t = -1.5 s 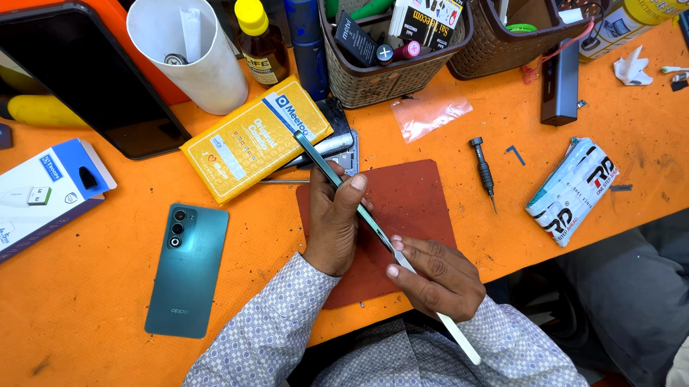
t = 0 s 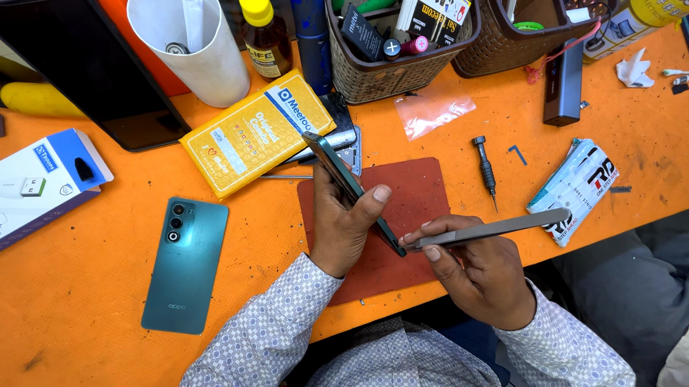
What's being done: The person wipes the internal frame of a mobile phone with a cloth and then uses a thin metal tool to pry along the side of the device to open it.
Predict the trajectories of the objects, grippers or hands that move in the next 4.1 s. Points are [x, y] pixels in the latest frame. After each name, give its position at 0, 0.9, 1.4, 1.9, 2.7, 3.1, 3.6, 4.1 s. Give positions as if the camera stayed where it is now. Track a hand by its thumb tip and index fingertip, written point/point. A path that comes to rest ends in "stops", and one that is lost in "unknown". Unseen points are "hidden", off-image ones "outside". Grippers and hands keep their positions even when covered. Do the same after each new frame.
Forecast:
metal tweezers: [484, 230] [418, 212] [396, 189] [385, 182] [506, 204] [475, 280] [455, 306] [427, 299]
left hand: [384, 192]/[351, 163] [380, 191]/[349, 152] [383, 191]/[350, 160] [380, 191]/[348, 161] [372, 185]/[348, 149] [366, 179]/[350, 161] [366, 179]/[349, 151] [362, 177]/[351, 150]
right hand: [431, 247]/[430, 225] [401, 252]/[398, 226] [398, 240]/[403, 223] [386, 234]/[389, 224] [441, 241]/[446, 216] [418, 261]/[441, 245] [400, 267]/[414, 260] [398, 268]/[392, 270]

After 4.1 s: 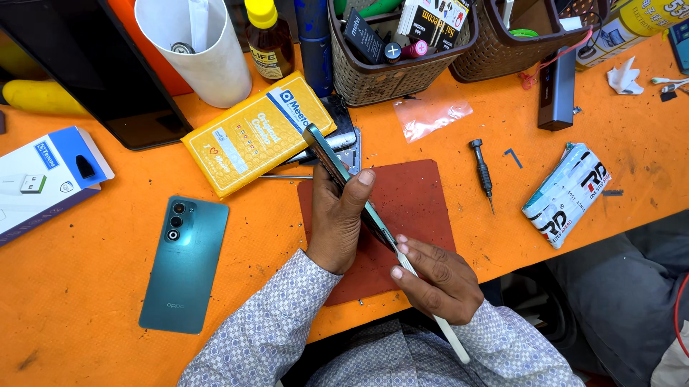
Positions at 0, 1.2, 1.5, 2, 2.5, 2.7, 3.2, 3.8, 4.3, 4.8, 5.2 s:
teal-framed phone with printed screen film: [351, 188] [352, 189] [353, 190] [352, 190] [351, 190] [350, 190] [352, 190] [352, 191] [350, 191] [363, 193] [369, 195]
metal tweezers: [427, 298] [450, 296] [463, 294] [437, 296] [428, 293] [428, 293] [424, 293] [494, 278] [452, 219] [449, 208] [449, 208]
left hand: [366, 176]/[354, 151] [369, 177]/[352, 154] [373, 179]/[352, 154] [368, 178]/[352, 157] [367, 177]/[352, 160] [367, 177]/[351, 159] [366, 177]/[351, 158] [378, 184]/[350, 164] [394, 189]/[344, 171] [410, 201]/[340, 155] [411, 206]/[348, 167]
right hand: [398, 267]/[393, 269] [408, 267]/[425, 259] [416, 270]/[432, 257] [402, 267]/[402, 268] [405, 266]/[396, 268] [405, 267]/[396, 269] [402, 271]/[395, 270] [446, 264]/[451, 242] [432, 235]/[430, 225] [402, 255]/[398, 244] [389, 258]/[387, 262]

